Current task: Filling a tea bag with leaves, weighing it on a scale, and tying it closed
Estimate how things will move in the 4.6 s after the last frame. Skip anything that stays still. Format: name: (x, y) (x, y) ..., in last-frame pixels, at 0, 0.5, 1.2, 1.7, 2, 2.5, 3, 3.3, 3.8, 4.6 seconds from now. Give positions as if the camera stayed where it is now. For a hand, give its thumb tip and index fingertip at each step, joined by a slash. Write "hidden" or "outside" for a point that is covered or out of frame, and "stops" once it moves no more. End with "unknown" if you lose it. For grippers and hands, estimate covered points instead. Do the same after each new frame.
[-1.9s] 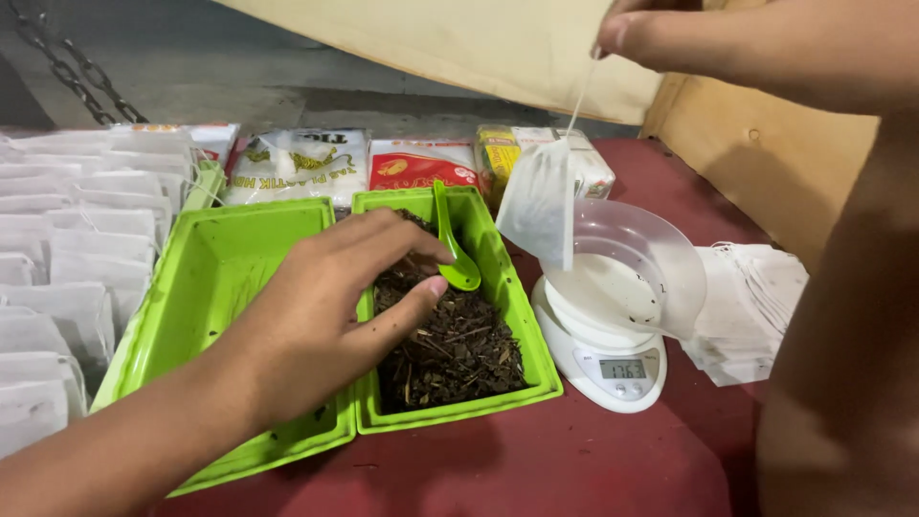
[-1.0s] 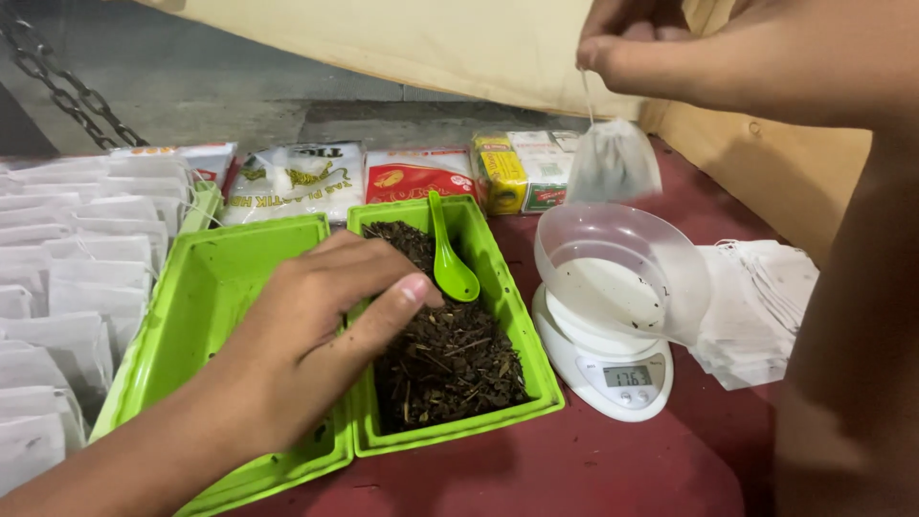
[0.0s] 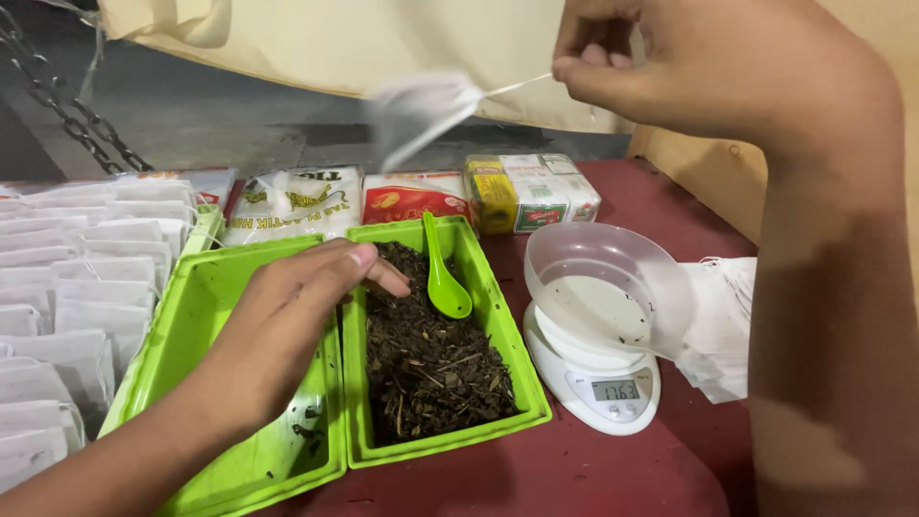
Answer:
filled white drawstring tea bag: (419, 115) (407, 71) (590, 200) (558, 220) (596, 138) (629, 190) (610, 237) hidden hidden (672, 306)
right hand: (582, 78)/(575, 96) (566, 82)/(559, 88) (562, 73)/(555, 87) (549, 80)/(547, 88) (562, 81)/(568, 89) (544, 107)/(541, 117) (515, 119)/(508, 122) (549, 103)/(550, 115) (539, 104)/(542, 109) (639, 138)/(649, 155)

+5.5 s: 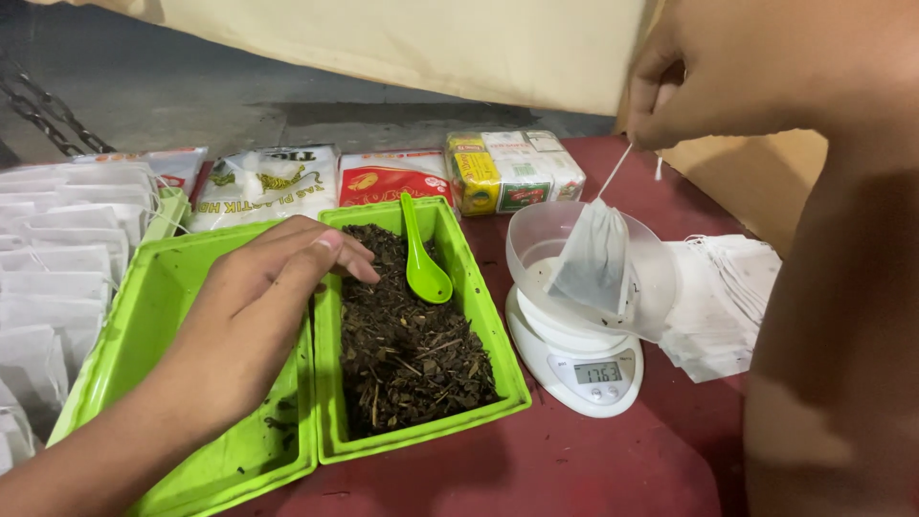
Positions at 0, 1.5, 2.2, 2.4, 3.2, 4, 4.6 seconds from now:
filled white drawstring tea bag: (592, 261) (622, 269) (625, 274) (628, 274) (621, 275) (630, 265) (634, 268)
left hand: (326, 240)/(372, 284) (393, 303)/(407, 331) (397, 303)/(414, 295) (398, 303)/(416, 297) (398, 302)/(411, 265) stops
right hand: (666, 130)/(674, 154) (649, 270)/(656, 220) (663, 245)/(655, 220) (664, 250)/(647, 235) (654, 246)/(623, 226) (646, 239)/(680, 184) (645, 242)/(667, 228)

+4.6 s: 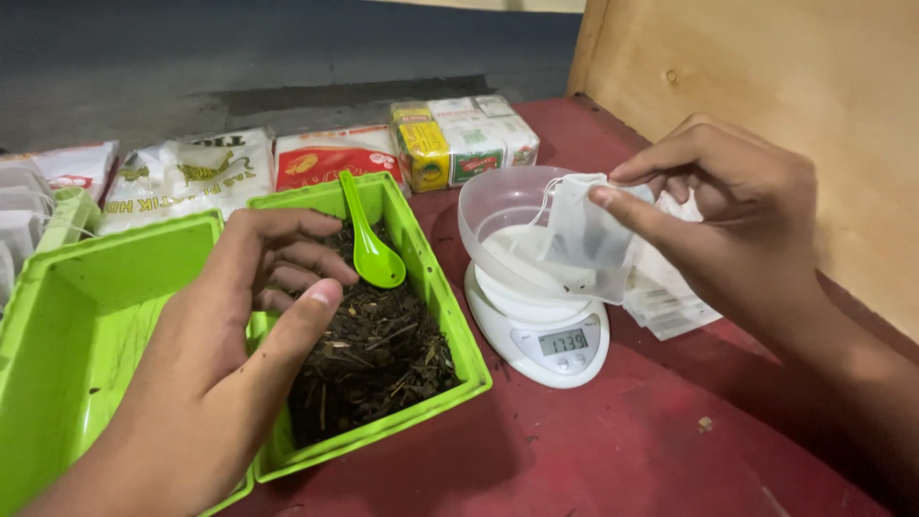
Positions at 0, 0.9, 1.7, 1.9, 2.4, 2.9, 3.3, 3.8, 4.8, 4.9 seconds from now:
filled white drawstring tea bag: (586, 224) (579, 203) (534, 200) (528, 201) (542, 223) (564, 213) (590, 231) (573, 228) (580, 233) (564, 226)
left hand: (327, 286)/(339, 239) (321, 284)/(337, 237) (338, 297)/(361, 262) (343, 296)/(363, 268) (344, 297)/(367, 265) (355, 308)/(371, 266) (358, 311)/(371, 267) stops
right hand: (595, 195)/(616, 178) (608, 184)/(606, 173) (590, 202)/(566, 140) (601, 203)/(543, 201) (571, 230)/(553, 218) (588, 228)/(564, 146) (592, 219)/(574, 200) (600, 196)/(605, 183) (596, 223)/(590, 193) (600, 212)/(603, 174)

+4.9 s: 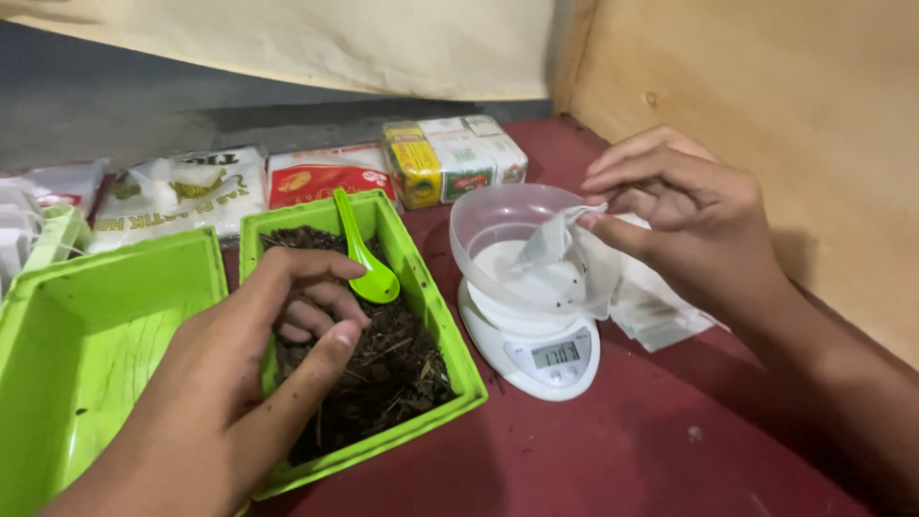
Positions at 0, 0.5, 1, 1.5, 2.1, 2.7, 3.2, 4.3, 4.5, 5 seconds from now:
left hand: (349, 332)/(362, 284) (350, 331)/(364, 289) (357, 339)/(372, 299) (359, 346)/(377, 302) (362, 350)/(385, 310) (356, 347)/(375, 303) (365, 347)/(379, 301) (240, 255)/(230, 212) (232, 248)/(231, 227) (375, 203)/(395, 199)
right hand: (585, 226)/(587, 190) (588, 205)/(590, 181) (592, 209)/(578, 187) (587, 220)/(598, 173) (588, 214)/(586, 188) (599, 211)/(585, 186) (592, 216)/(580, 179) (559, 238)/(556, 238) (569, 226)/(573, 221) (71, 512)/(16, 478)

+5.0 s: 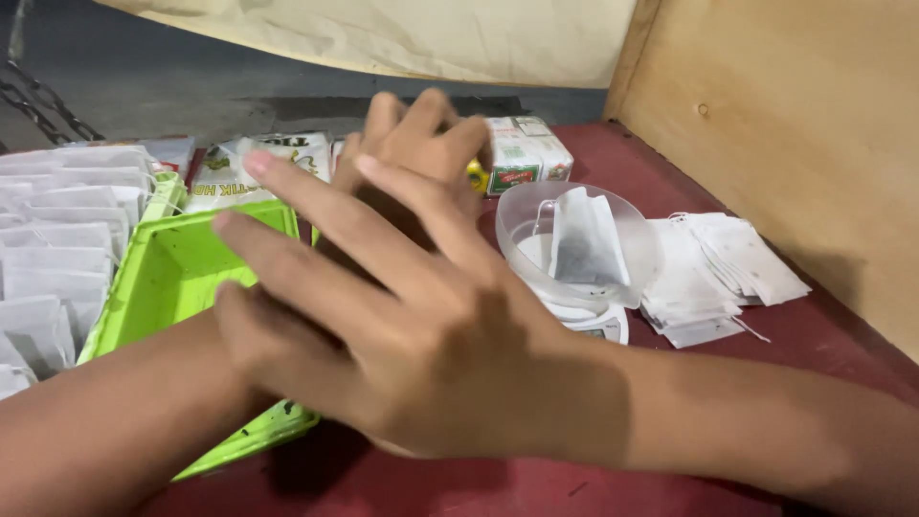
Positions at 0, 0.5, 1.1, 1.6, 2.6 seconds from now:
filled white drawstring tea bag: (586, 240) (586, 240) hidden hidden (562, 217)
left hand: (446, 180)/(462, 179) (491, 194)/(514, 181) (577, 168)/(584, 156) (554, 173)/(558, 165) (560, 148)/(560, 137)
right hand: (286, 335)/(238, 320) (385, 290)/(293, 273) (571, 203)/(468, 188) (594, 196)/(508, 180) (631, 158)/(526, 149)

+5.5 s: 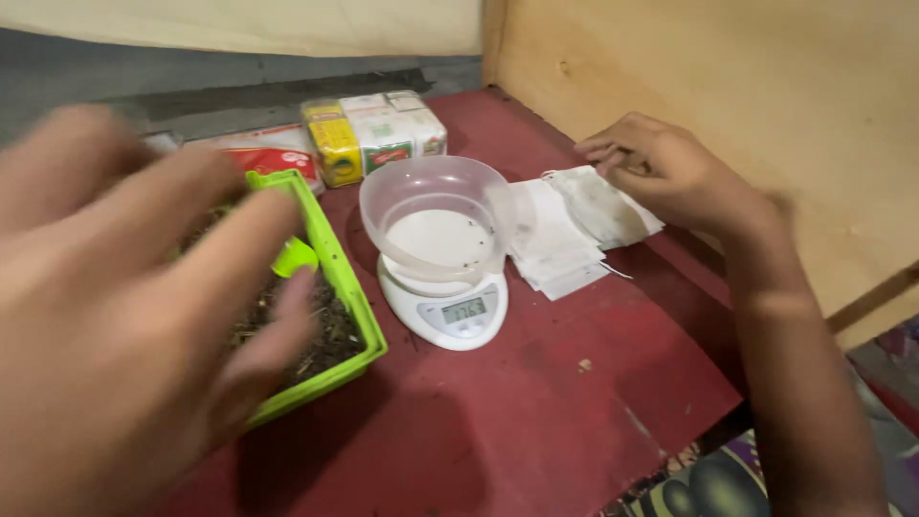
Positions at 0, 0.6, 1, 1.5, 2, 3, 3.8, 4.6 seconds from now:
empty white drawstring tea bag: (600, 205) (640, 197) (614, 150) (616, 194) (589, 140) (177, 254) (229, 232) (187, 215)
right hand: (603, 170)/(576, 153) (615, 194)/(607, 178) (642, 153)/(641, 167) (650, 187)/(652, 183) (620, 158)/(596, 165) (320, 203)/(329, 203) (278, 202)/(273, 199) (364, 194)/(323, 206)

